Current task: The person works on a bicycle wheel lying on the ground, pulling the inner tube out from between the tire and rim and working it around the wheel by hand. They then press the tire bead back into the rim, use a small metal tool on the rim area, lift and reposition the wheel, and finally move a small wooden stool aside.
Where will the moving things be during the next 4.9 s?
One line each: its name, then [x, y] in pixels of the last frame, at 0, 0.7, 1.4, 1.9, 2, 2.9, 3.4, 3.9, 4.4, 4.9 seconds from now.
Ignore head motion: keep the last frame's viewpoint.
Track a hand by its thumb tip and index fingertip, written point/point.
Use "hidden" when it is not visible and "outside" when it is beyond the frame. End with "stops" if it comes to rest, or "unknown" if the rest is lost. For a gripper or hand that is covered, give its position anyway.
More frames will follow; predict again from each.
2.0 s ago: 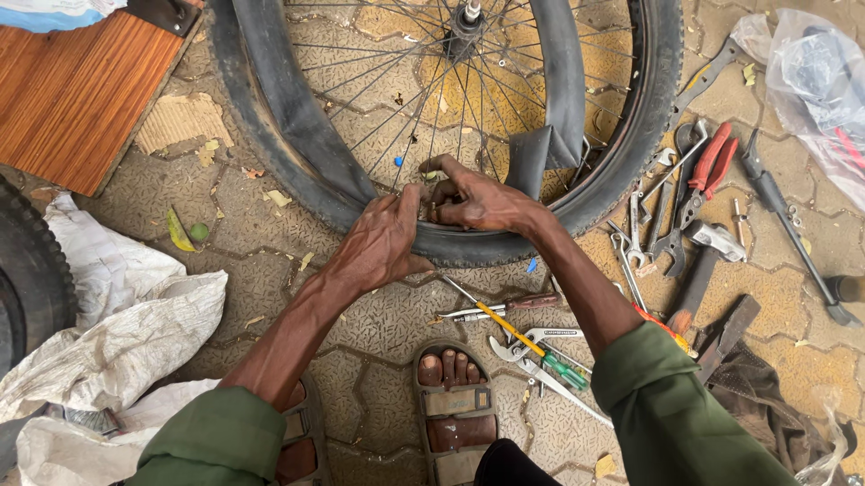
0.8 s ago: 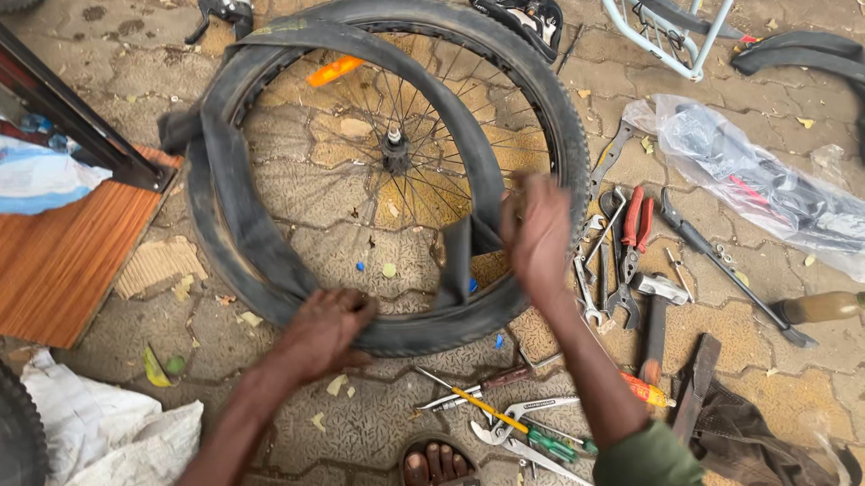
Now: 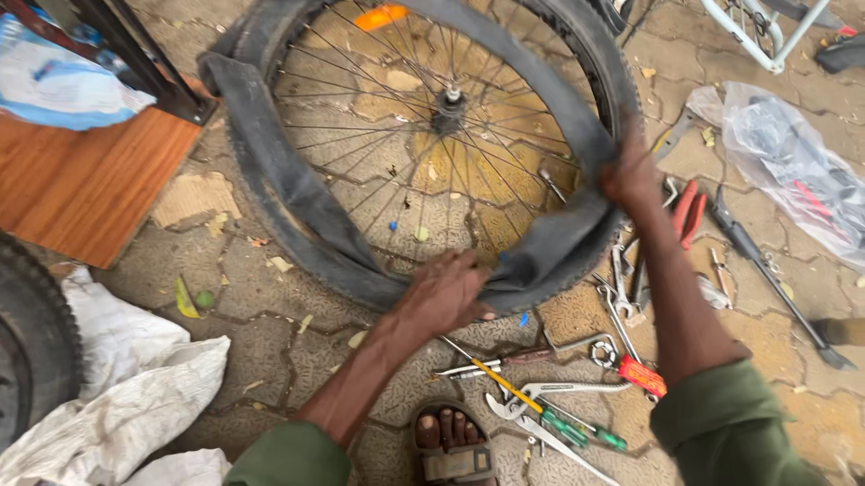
bicycle wheel with black tire: [447, 113] [451, 117] [448, 115] [446, 120] [446, 119] [444, 131] [447, 124] [448, 117] [453, 111] [456, 109]
gray rubber inner tube: [589, 155] [520, 200] [512, 243] [574, 220] [594, 216] [592, 229] [585, 226] [583, 226] [536, 252] [565, 246]
left hand: [487, 318]/[487, 275] [373, 276]/[374, 215] [359, 248]/[382, 230] [369, 243]/[370, 241] [374, 255]/[378, 249] [363, 297]/[364, 268] [348, 294]/[349, 283] [347, 316]/[364, 282] [300, 232]/[319, 181] [424, 288]/[425, 256]
right hand: [608, 152]/[623, 95] [534, 147]/[568, 135] [558, 220]/[572, 184] [513, 255]/[487, 235] [526, 257]/[498, 243] [495, 324]/[496, 283] [483, 311]/[482, 295] [474, 333]/[471, 311] [600, 190]/[598, 181] [657, 137]/[650, 109]

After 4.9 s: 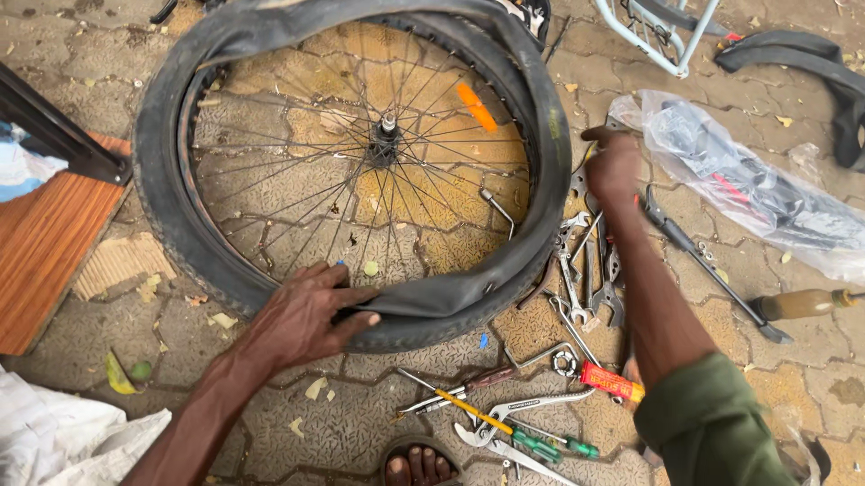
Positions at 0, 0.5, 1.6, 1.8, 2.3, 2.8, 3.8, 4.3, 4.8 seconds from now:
gray rubber inner tube: [507, 263] [539, 222] [570, 243] [569, 245] [567, 245] [565, 249] [560, 250] [559, 253] [559, 256]
left hand: [373, 324]/[372, 290] [355, 324]/[358, 307] [348, 306]/[354, 296] [343, 312]/[355, 299] [341, 315]/[356, 302] [344, 313]/[354, 302] [357, 359]/[357, 308] [347, 355]/[361, 303] [328, 356]/[330, 329]
right hand: [579, 150]/[569, 124] [542, 154]/[583, 136] [466, 293]/[460, 260] [473, 290]/[463, 272] [458, 296]/[447, 291] [467, 292]/[451, 286] [471, 319]/[443, 282] [471, 339]/[448, 296] [464, 334]/[447, 310]

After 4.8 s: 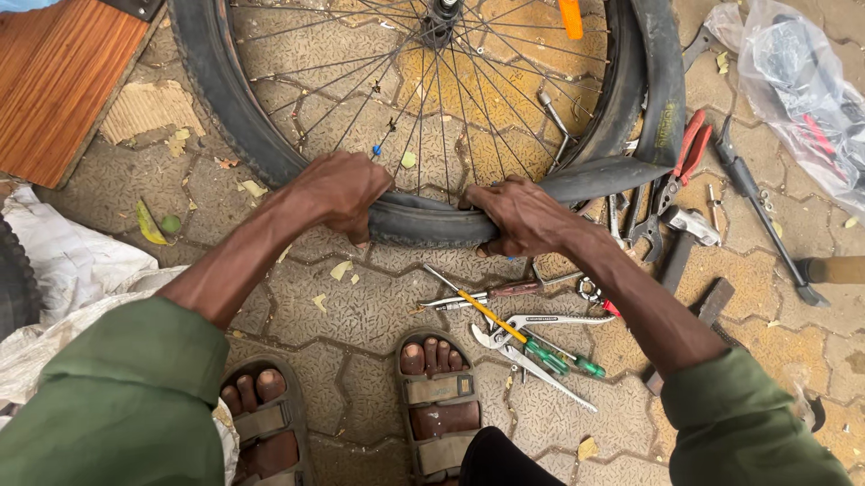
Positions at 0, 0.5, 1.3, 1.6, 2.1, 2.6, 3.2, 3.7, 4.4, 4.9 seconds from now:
gray rubber inner tube: [619, 173] [624, 175] [585, 207] [581, 173] [619, 147] [616, 146] [617, 148] [615, 148] [610, 150] [605, 139]
left hand: [356, 241]/[360, 215] [347, 238]/[358, 227] [385, 236]/[395, 208] [379, 202]/[383, 188] [370, 182]/[390, 185] [384, 201]/[396, 175] [417, 217]/[421, 207] [372, 253]/[385, 193] [355, 245]/[370, 213] [362, 238]/[370, 165]
right hand: [495, 243]/[482, 216] [477, 252]/[470, 235] [641, 134]/[636, 124] [644, 84]/[666, 64] [504, 207]/[476, 183] [490, 228]/[474, 199] [495, 253]/[483, 209] [481, 252]/[475, 228] [460, 256]/[450, 233] [633, 90]/[662, 83]

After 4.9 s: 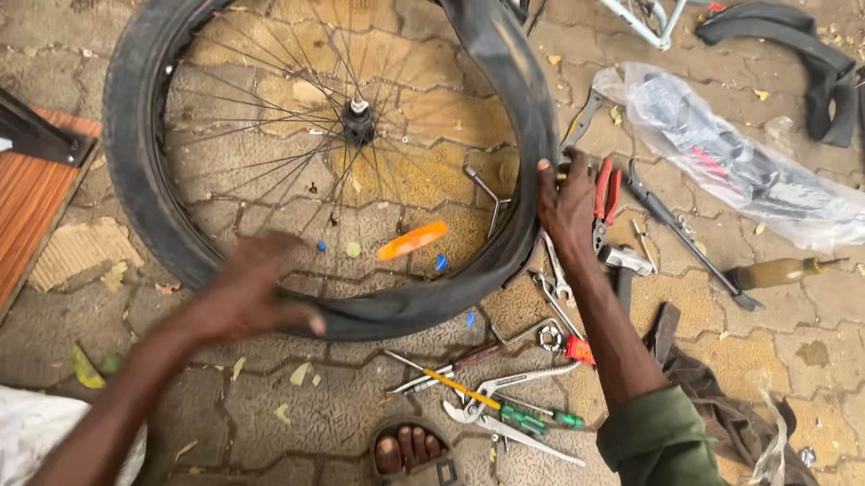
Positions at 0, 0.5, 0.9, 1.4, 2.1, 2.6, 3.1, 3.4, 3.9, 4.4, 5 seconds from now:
gray rubber inner tube: [527, 203] [528, 124] [528, 162] [531, 179] [532, 185] [534, 186] [532, 189] [531, 178] [521, 174] [519, 190] [519, 195]
left hand: [316, 338]/[315, 263] [320, 304]/[323, 282] [305, 273]/[317, 270] [308, 289]/[340, 279] [317, 286]/[334, 274] [314, 355]/[326, 295] [311, 342]/[319, 311] [310, 343]/[325, 313] [311, 337]/[293, 274] [317, 290]/[336, 277] [329, 353]/[332, 299]
right hand: [539, 159]/[562, 150] [522, 185]/[538, 155] [448, 299]/[427, 279] [460, 297]/[433, 275] [419, 285]/[406, 276] [412, 342]/[402, 297] [420, 328]/[413, 309] [415, 342]/[405, 316] [485, 261]/[465, 245] [464, 293]/[446, 277] [444, 317]/[429, 290]

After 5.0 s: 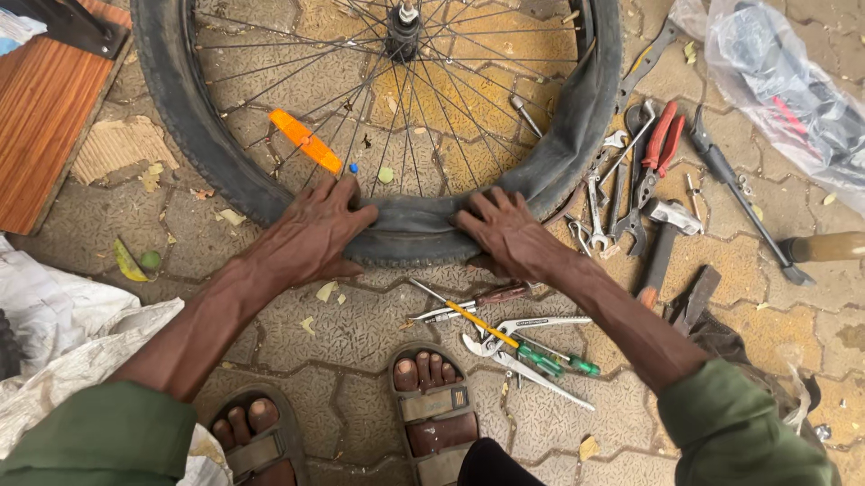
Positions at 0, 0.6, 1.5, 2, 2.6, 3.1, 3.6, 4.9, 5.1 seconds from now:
gray rubber inner tube: [573, 128] [564, 130] [419, 217] [413, 226] hidden hidden hidden hidden hidden
left hand: [356, 274]/[363, 221] [353, 265]/[363, 236] [353, 265]/[379, 214] [352, 248]/[362, 219] [355, 264]/[364, 241] [240, 129]/[149, 149] [267, 156]/[255, 159] [226, 140]/[234, 145] [222, 132]/[219, 137]
right hand: [473, 253]/[461, 224] [477, 256]/[469, 240] [469, 270]/[449, 204] [463, 251]/[452, 223] [454, 271]/[442, 241] [456, 188]/[458, 180] [341, 243]/[345, 219] [404, 258]/[402, 234] [392, 255]/[402, 231]

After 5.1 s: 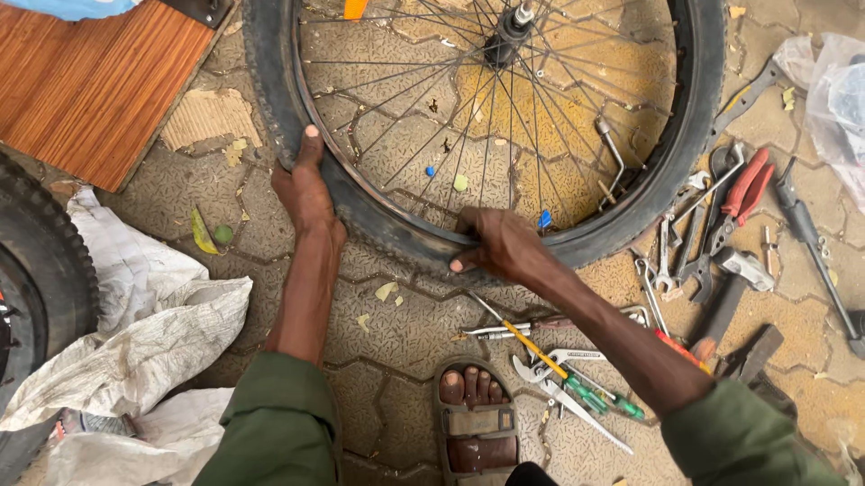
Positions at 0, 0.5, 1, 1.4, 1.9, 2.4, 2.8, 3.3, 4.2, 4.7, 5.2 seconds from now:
left hand: [313, 123]/[304, 124] [349, 150]/[324, 162] [368, 167]/[313, 191] [363, 154]/[314, 170] [383, 171]/[370, 178] [362, 152]/[344, 163] [396, 189]/[366, 188] [399, 192]/[345, 187] [400, 195]/[345, 197] [398, 191]/[377, 184] [382, 145]/[357, 157]
right hand: [453, 266]/[465, 243] [458, 300]/[478, 218] [457, 257]/[454, 247] [446, 266]/[450, 213] [465, 245]/[480, 207] [438, 242]/[454, 183] [443, 238]/[434, 194] [457, 211]/[460, 196] [457, 214]/[447, 206] [438, 238]/[440, 208] [425, 266]/[440, 190]

